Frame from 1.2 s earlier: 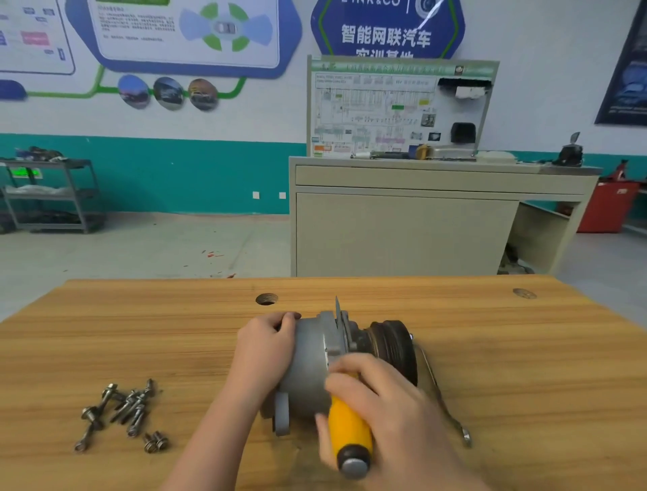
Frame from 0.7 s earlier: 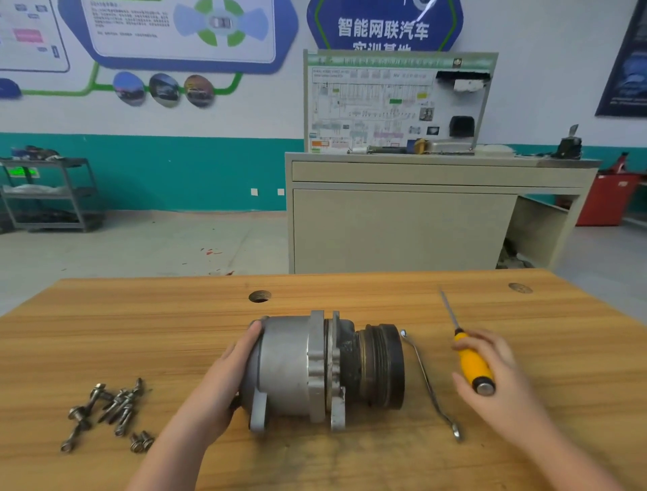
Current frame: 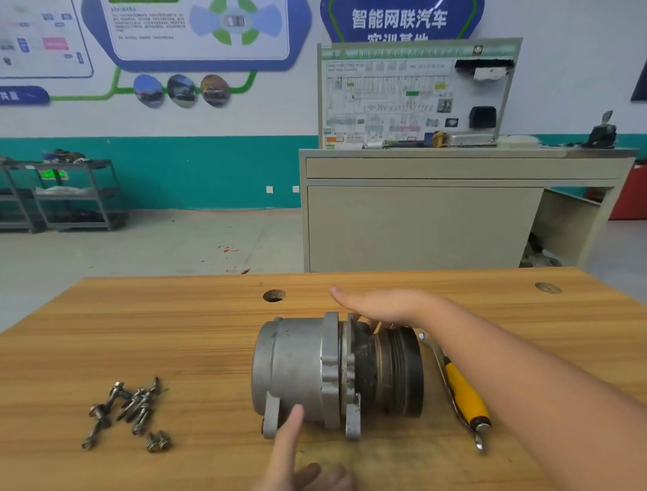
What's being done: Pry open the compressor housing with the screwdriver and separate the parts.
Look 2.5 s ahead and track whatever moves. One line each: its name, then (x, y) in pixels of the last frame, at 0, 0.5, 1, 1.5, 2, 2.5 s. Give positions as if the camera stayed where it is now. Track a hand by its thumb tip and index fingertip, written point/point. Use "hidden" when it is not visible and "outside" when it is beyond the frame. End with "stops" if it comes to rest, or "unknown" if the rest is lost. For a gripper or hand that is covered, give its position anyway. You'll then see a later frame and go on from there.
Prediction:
silver compressor housing: (296, 371) (295, 370) (304, 339) (391, 324) (365, 247) (195, 340)
left hand: (294, 392)/(316, 411) (353, 338)/(369, 380) (344, 361)/(324, 344) (419, 410)/(366, 305) (397, 354)/(359, 261) (240, 408)/(212, 375)
right hand: (329, 283)/(344, 303) (311, 313)/(326, 334) (341, 301)/(340, 323) (438, 318)/(404, 322) (434, 221)/(408, 238) (203, 271)/(242, 306)

